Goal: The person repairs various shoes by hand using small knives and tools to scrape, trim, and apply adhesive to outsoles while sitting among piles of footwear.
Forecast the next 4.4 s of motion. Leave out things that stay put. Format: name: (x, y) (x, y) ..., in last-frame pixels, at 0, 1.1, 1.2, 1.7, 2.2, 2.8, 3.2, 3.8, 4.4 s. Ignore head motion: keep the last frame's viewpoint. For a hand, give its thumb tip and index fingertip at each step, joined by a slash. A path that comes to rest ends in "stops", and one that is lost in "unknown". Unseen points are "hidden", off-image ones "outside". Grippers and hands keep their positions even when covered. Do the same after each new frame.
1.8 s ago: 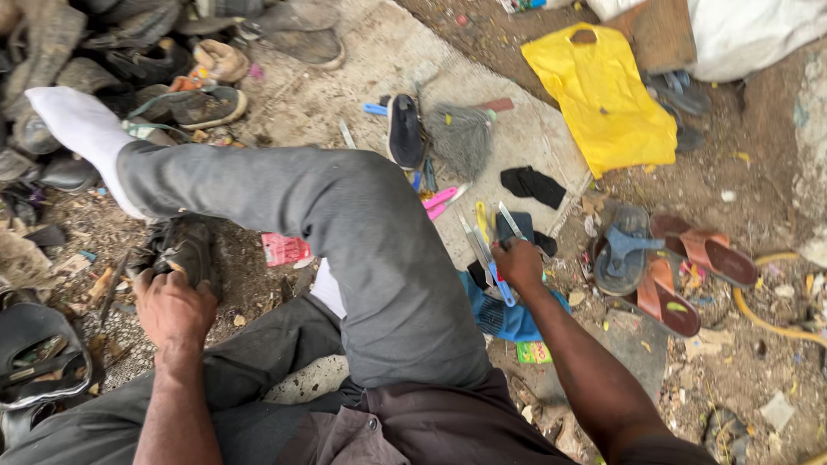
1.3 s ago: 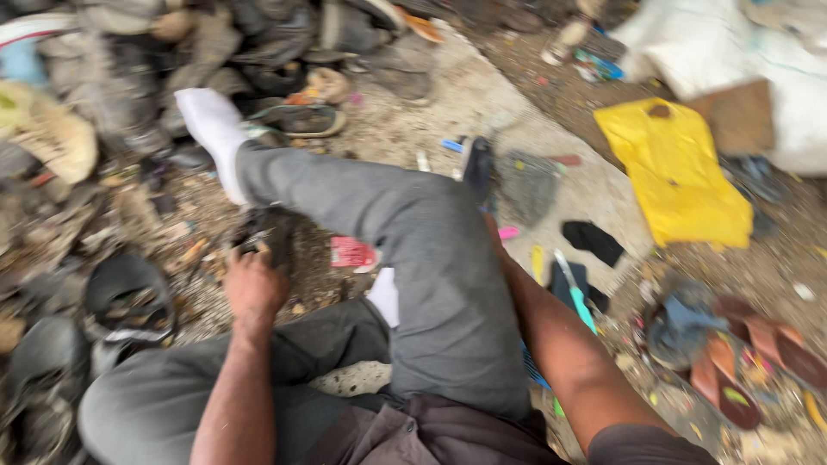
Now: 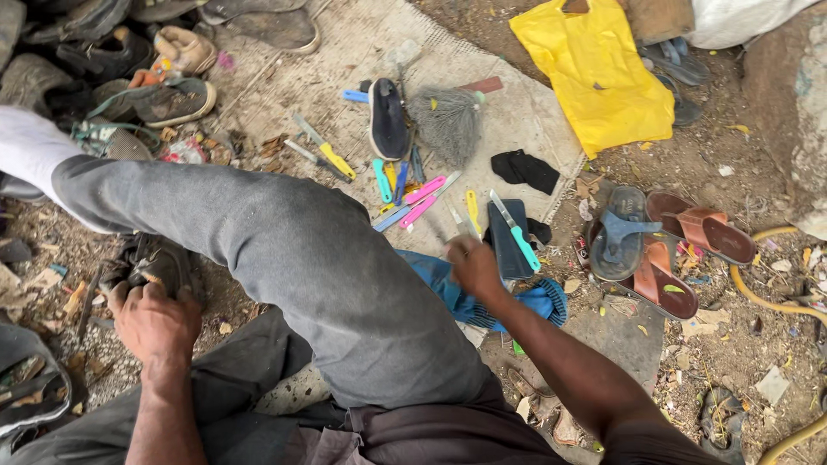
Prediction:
red-handled knife: (461, 229) (479, 215) (473, 212) hidden hidden (453, 243) (443, 238) (446, 193) (416, 209)
flat metal file: (437, 230) (454, 230) (448, 226) hidden hidden (330, 172) stops
pink-handled knife: (426, 203) (426, 203) (426, 203) (426, 203) (426, 203) (426, 203) (426, 203) (435, 183) (438, 191)
right hand: (452, 244)/(450, 244) (461, 227)/(464, 227) (455, 224)/(452, 223) (389, 224)/(382, 238) (372, 230)/(374, 241) (448, 242)/(447, 240) (439, 244)/(446, 242) (435, 191)/(438, 191) (410, 221)/(419, 219)

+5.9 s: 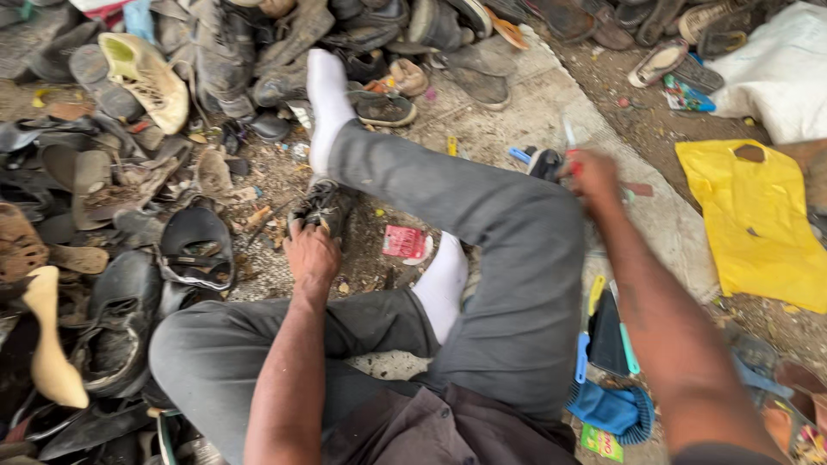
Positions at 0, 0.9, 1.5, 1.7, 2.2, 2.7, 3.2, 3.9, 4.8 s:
worn dark shoe with orange lining: (323, 211) (306, 199) (308, 195) (307, 195) (305, 196) (308, 196) (314, 201) (316, 208) (349, 199)
red-handled knife: (572, 158) (333, 224) (317, 214) (314, 211) (331, 234) (335, 247) (338, 244) (345, 250) (380, 257)
left hand: (337, 241)/(322, 235) (306, 235)/(299, 235) (303, 239)/(305, 232) (306, 240)/(306, 232) (311, 237)/(310, 240) (307, 242)/(310, 228) (308, 243)/(309, 236) (325, 243)/(327, 243) (374, 215)/(380, 214)
right hand: (567, 163)/(566, 158) (343, 234)/(352, 235) (339, 222)/(343, 225) (331, 222)/(335, 220) (344, 245)/(345, 242) (350, 259)/(348, 254) (348, 257)/(348, 253) (347, 258)/(347, 265) (380, 268)/(385, 268)

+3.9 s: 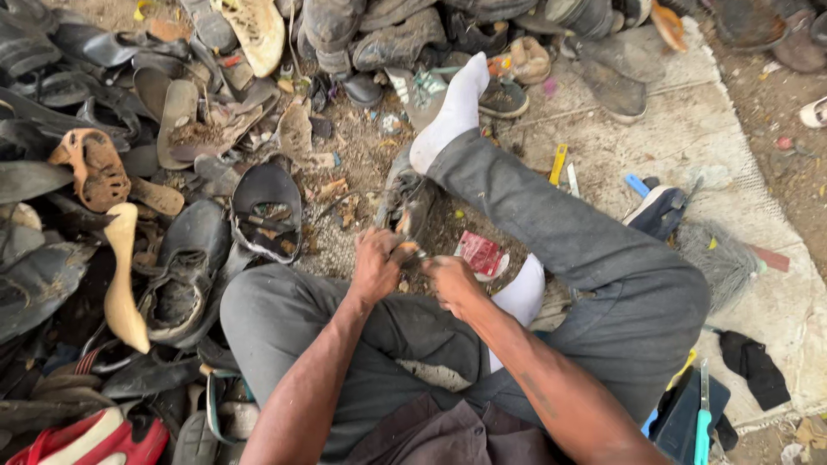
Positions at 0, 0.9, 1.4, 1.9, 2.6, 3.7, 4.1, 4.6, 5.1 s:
worn dark shoe with orange lining: (406, 209) (442, 207) (452, 206) (452, 204) (461, 209) (428, 215) (423, 211) (426, 212) (433, 207)
red-handled knife: (424, 258) (458, 271) (466, 273) (465, 270) (464, 266) (454, 248) (440, 245) (446, 262) hidden
left hand: (407, 250)/(408, 249) (465, 231)/(471, 230) (473, 223)/(480, 224) (466, 226)/(472, 225) (467, 244)/(465, 240) (456, 201)/(437, 208) (448, 197)/(428, 206) (456, 210)/(441, 202) (452, 214)/(437, 205)
right hand: (425, 268)/(423, 274) (455, 284)/(460, 284) (463, 277)/(468, 279) (457, 257)/(459, 262) (460, 274)/(455, 281) (450, 244)/(454, 249) (441, 254)/(444, 259) (446, 268)/(448, 273) (446, 251)/(447, 248)

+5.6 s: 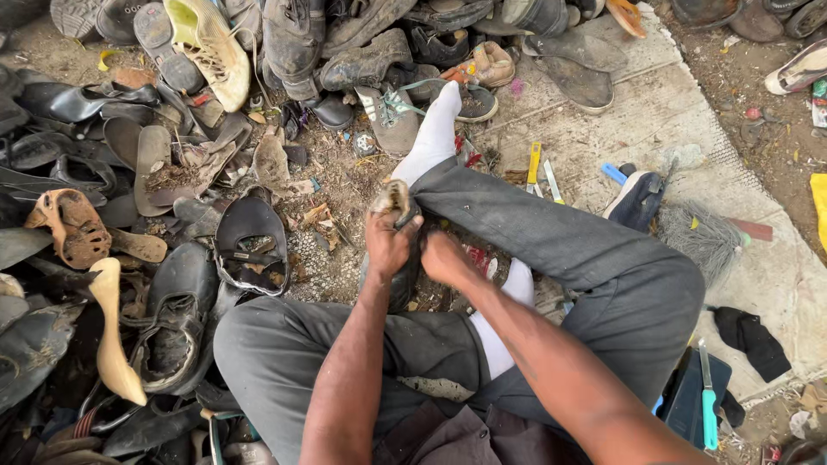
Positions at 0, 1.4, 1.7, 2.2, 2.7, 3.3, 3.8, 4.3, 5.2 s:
worn dark shoe with orange lining: (394, 232) (384, 241) (388, 247) (413, 216) (405, 246) (397, 237) (396, 229) (395, 251) (384, 253)
red-handled knife: hidden (420, 310) (428, 313) (441, 301) (472, 290) (461, 283) (455, 273) (445, 275) (459, 266)
left hand: (420, 222)/(411, 221) (362, 209)/(369, 201) (360, 216)/(369, 207) (437, 268)/(447, 251) (450, 290)/(435, 280) (459, 252)/(446, 257) (448, 242)/(437, 251) (413, 246)/(402, 256) (400, 262)/(393, 268)
right hand: (428, 253)/(431, 257) (419, 308)/(417, 320) (427, 305)/(421, 316) (442, 303)/(440, 316) (477, 301)/(467, 307) (466, 290)/(458, 297) (455, 282)/(458, 289) (445, 292)/(452, 292) (466, 280)/(467, 282)

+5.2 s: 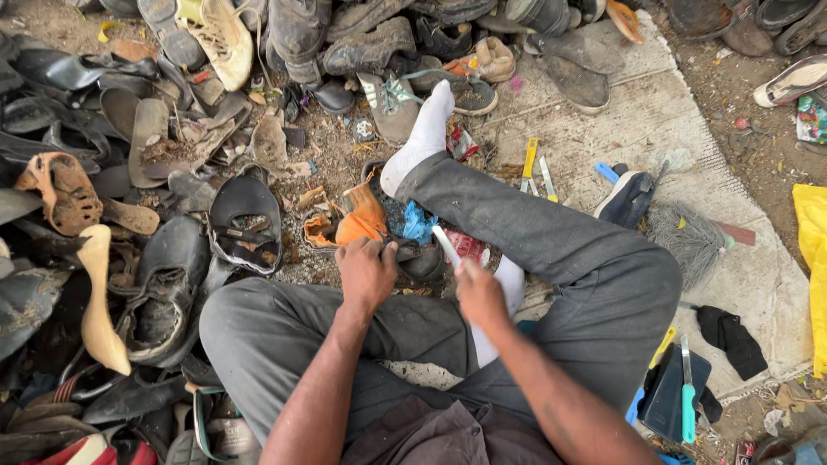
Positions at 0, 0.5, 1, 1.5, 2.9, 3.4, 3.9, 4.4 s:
worn dark shoe with orange lining: (377, 235) (367, 217) (378, 234) (363, 230) (356, 226) (361, 231) (374, 228) (407, 231)
red-handled knife: (451, 253) (443, 238) (675, 181) (564, 266) (744, 233) (427, 274) (430, 269) (462, 254)
left hand: (393, 245)/(386, 251) (445, 260)/(417, 240) (447, 250)/(428, 246) (440, 266)/(420, 246) (380, 274)/(389, 238) (396, 254)/(386, 250) (416, 247)/(402, 246) (437, 226)/(434, 230)
right hand: (457, 267)/(457, 270) (453, 251)/(455, 254) (676, 201)/(679, 200) (566, 273)/(580, 262) (712, 264)/(709, 266) (426, 279)/(430, 272) (429, 280)/(433, 285) (458, 261)/(464, 262)

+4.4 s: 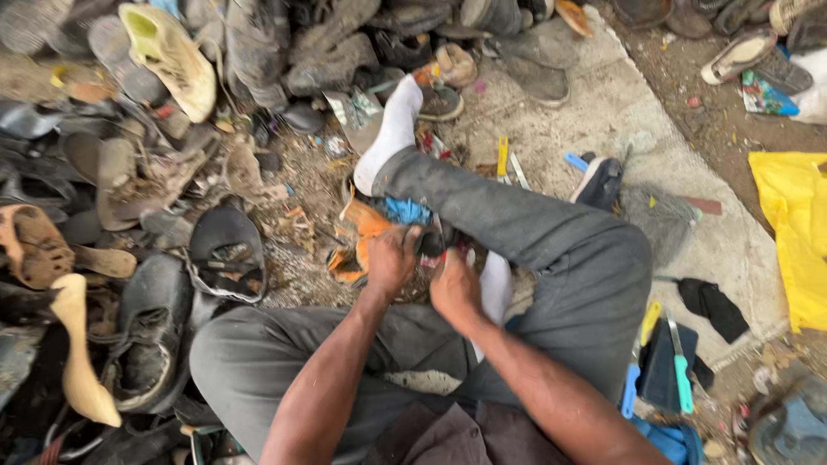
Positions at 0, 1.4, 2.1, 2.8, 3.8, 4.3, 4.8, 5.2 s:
worn dark shoe with orange lining: (385, 236) (382, 237) (385, 237) (380, 235) (361, 245) (366, 240) (349, 240) (345, 241)
red-handled knife: (442, 252) (439, 256) (421, 261) (408, 250) (445, 243) (434, 238) (426, 245) (419, 250)
left hand: (414, 228)/(412, 232) (388, 243)/(383, 253) (372, 241)/(376, 254) (360, 242)/(371, 244) (408, 240)/(397, 228) (347, 227)/(356, 226) (386, 212)/(359, 200) (347, 212)/(316, 204)
right hand: (439, 259)/(445, 260) (438, 270)/(444, 267) (431, 287)/(435, 275) (421, 271)/(424, 268) (450, 260)/(452, 259) (435, 256)/(435, 256) (399, 290)/(400, 284) (424, 268)/(424, 249)

